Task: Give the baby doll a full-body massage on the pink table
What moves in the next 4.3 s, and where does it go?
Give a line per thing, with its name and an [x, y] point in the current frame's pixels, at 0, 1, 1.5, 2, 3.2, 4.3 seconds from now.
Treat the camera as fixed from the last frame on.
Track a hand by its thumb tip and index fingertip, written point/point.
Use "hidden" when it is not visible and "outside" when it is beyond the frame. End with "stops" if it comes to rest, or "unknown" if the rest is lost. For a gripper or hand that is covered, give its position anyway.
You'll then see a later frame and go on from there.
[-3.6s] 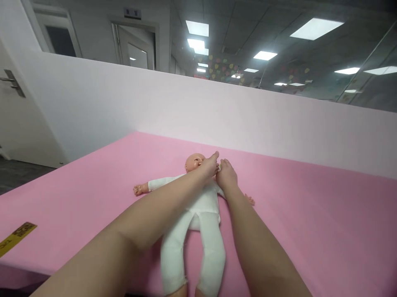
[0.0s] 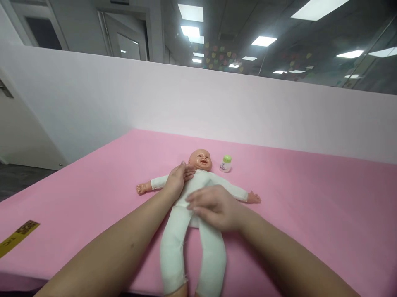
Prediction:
left hand: [186, 160]/[194, 168] [193, 195]/[199, 193] [197, 186]/[202, 175] [188, 178]/[190, 170] [195, 221]/[207, 221] [186, 178]/[186, 173]
right hand: [195, 209]/[186, 216] [211, 185]/[211, 174] [211, 185]/[210, 175] [204, 231]/[194, 206] [208, 186]/[212, 175] [201, 241]/[184, 234]

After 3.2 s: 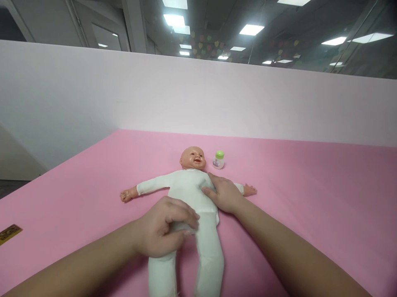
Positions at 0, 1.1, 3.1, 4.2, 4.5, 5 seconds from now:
left hand: [189, 234]/[203, 233] [178, 180]/[179, 174] [183, 187]/[184, 170] [176, 183]/[175, 172] [172, 183]/[172, 171] [150, 177]/[145, 173]
right hand: [203, 187]/[206, 174] [196, 262]/[174, 258] [206, 190]/[204, 176] [194, 195]/[189, 179] [208, 186]/[209, 172] [236, 186]/[240, 185]

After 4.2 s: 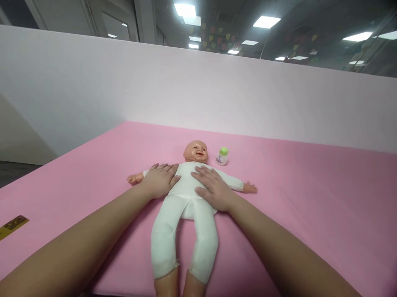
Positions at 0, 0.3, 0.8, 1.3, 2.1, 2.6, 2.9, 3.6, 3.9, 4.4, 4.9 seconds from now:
left hand: [180, 176]/[179, 165] [176, 176]/[176, 164] [155, 169]/[150, 164] [154, 159]/[150, 154] [152, 158]/[151, 155] [150, 160]/[152, 154] [153, 159]/[152, 155] stops
right hand: [196, 188]/[193, 173] [211, 181]/[213, 168] [238, 183]/[243, 182] [246, 169]/[246, 167] [247, 168]/[247, 170] [247, 170]/[246, 167] [247, 174]/[246, 170] [249, 171]/[247, 166] [247, 174]/[248, 168] [246, 169]/[245, 167] [246, 172]/[247, 170]

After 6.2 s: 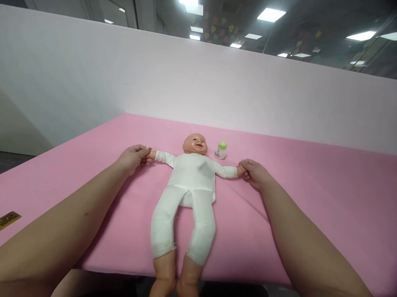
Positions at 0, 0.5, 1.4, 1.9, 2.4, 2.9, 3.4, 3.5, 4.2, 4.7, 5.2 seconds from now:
left hand: [151, 149]/[150, 150] [152, 154]/[151, 148] [152, 150]/[151, 150] [154, 154]/[152, 149] [154, 152]/[151, 150] [152, 152]/[151, 149] [160, 158]/[163, 156] [165, 159]/[167, 159] [177, 162]/[178, 152] [176, 169]/[188, 161] unknown
right hand: [241, 162]/[243, 167] [243, 166]/[240, 162] [239, 164]/[242, 169] [242, 172]/[238, 167] [241, 172]/[242, 171] [241, 168]/[240, 163] [243, 168]/[239, 163] [240, 172]/[236, 168] [219, 168]/[217, 156] [213, 178]/[202, 170] [226, 161]/[231, 153]

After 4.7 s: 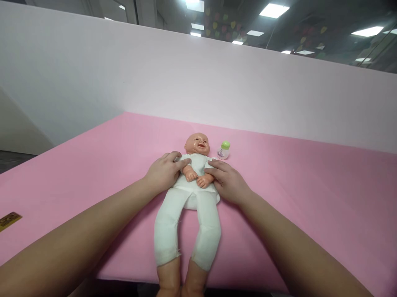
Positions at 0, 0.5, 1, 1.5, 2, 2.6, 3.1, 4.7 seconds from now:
right hand: [216, 178]/[205, 170] [229, 161]/[234, 153] [233, 162]/[234, 152] [233, 159]/[232, 151] [218, 174]/[214, 159] [218, 175]/[213, 161] [235, 160]/[232, 159] [220, 169]/[218, 160]

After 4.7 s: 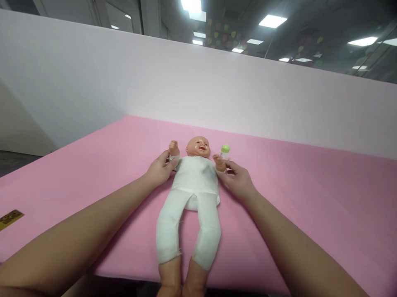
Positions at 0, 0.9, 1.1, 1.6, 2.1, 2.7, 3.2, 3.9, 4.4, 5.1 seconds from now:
left hand: [178, 160]/[177, 155] [176, 158]/[174, 154] [182, 169]/[189, 160] [183, 172]/[191, 163] [168, 156]/[167, 154] [179, 161]/[177, 157] [181, 173]/[191, 164] [166, 157]/[166, 155] [176, 160]/[174, 157] [181, 177]/[189, 163]
right hand: [220, 173]/[218, 164] [227, 169]/[231, 156] [223, 178]/[215, 168] [218, 182]/[209, 173] [232, 165]/[237, 157] [226, 169]/[229, 156] [220, 181]/[208, 172] [232, 166]/[234, 161] [228, 166]/[231, 158] [220, 182]/[209, 171]

